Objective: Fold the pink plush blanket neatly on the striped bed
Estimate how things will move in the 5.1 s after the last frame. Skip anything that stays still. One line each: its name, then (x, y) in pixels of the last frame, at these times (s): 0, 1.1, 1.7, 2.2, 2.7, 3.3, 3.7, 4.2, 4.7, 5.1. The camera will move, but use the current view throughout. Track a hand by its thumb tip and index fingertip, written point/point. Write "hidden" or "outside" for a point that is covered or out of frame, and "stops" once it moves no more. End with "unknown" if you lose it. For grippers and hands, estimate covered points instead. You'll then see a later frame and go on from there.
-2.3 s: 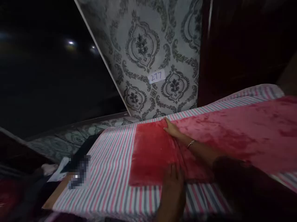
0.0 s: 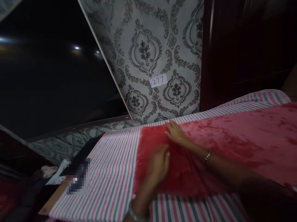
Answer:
pink plush blanket: (220, 145) (220, 145) (190, 157) (177, 158) (153, 164) (190, 151) (190, 151) (212, 142) (227, 140) (221, 136)
left hand: (168, 153)/(170, 145) (155, 138)/(149, 133) (143, 174)/(144, 169) (145, 178)/(143, 168) (110, 178)/(108, 175) (152, 163)/(147, 150) (157, 160)/(154, 149) (194, 160)/(195, 151) (197, 157)/(195, 148) (200, 153)/(199, 145)
right hand: (167, 132)/(166, 123) (161, 137)/(165, 130) (160, 133)/(159, 127) (161, 131)/(161, 130) (141, 132)/(142, 128) (166, 139)/(164, 132) (279, 132)/(278, 123) outside outside outside

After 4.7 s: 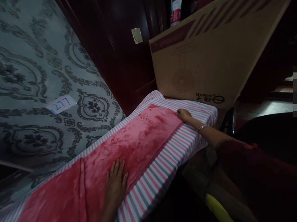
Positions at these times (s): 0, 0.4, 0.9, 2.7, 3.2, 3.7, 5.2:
pink plush blanket: (121, 154) (121, 150) (121, 144) (118, 154) (100, 178) (90, 197) (95, 196)
left hand: (123, 173)/(123, 162) (124, 167)/(125, 158) (162, 127)/(160, 120) (143, 129)/(140, 125) (114, 160)/(117, 155) (108, 157)/(111, 156) (102, 163)/(97, 156)
right hand: (177, 112)/(176, 112) (175, 116)/(178, 115) (175, 116)/(178, 117) (176, 117)/(178, 118) (165, 110)/(167, 115) (125, 170)/(123, 169) (116, 198)/(110, 189)

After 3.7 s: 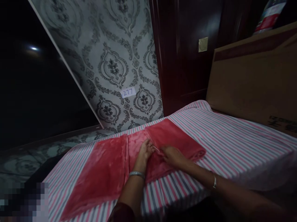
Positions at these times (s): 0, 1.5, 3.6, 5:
left hand: (149, 139)/(151, 139) (144, 141)/(139, 135) (145, 144)/(140, 135) (143, 147)/(140, 141)
right hand: (164, 154)/(161, 153) (155, 170)/(152, 161) (195, 158)/(188, 147) (160, 138)/(160, 132)

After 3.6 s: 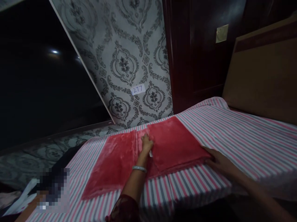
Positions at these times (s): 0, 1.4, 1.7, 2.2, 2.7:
left hand: (154, 139)/(149, 131) (152, 142)/(149, 136) (138, 152)/(136, 147) (140, 150)/(140, 146) (146, 155)/(141, 147)
right hand: (207, 156)/(199, 145) (170, 135)/(170, 129) stops

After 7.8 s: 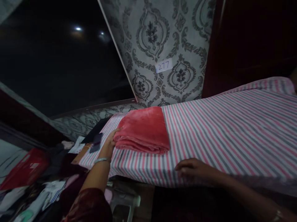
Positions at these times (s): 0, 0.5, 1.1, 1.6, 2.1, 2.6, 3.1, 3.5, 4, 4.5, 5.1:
pink plush blanket: (143, 129) (141, 136) (139, 146) (138, 148) (139, 147) (149, 148) (165, 132) (170, 104) (175, 129) stops
right hand: (179, 167)/(175, 169) (131, 171)/(125, 169) (126, 165)/(125, 163) (121, 181)/(124, 174) (123, 167)/(127, 164) (147, 166)/(145, 157) (197, 120)/(192, 119) (207, 101)/(203, 100) (212, 127)/(206, 133) (198, 115)/(197, 115) (199, 112)/(196, 110)

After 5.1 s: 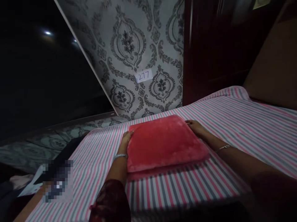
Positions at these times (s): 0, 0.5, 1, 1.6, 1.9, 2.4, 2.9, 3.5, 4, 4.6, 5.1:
left hand: (135, 129)/(133, 128) (134, 145)/(129, 138) (130, 147)/(126, 138) (150, 130)/(144, 125) (150, 131)/(144, 126) (149, 131)/(143, 125) (143, 128)/(136, 127) (143, 126)/(138, 125) (144, 126)/(138, 125) (143, 126)/(139, 125) (146, 129)/(140, 124)
right hand: (184, 123)/(182, 121) (193, 158)/(179, 142) (194, 157)/(181, 144) (158, 129)/(159, 122) (158, 130)/(159, 123) (162, 121)/(165, 119) (163, 121)/(166, 120) (163, 121)/(165, 119) (151, 127)/(151, 122) (161, 121)/(163, 120) (166, 130)/(166, 122)

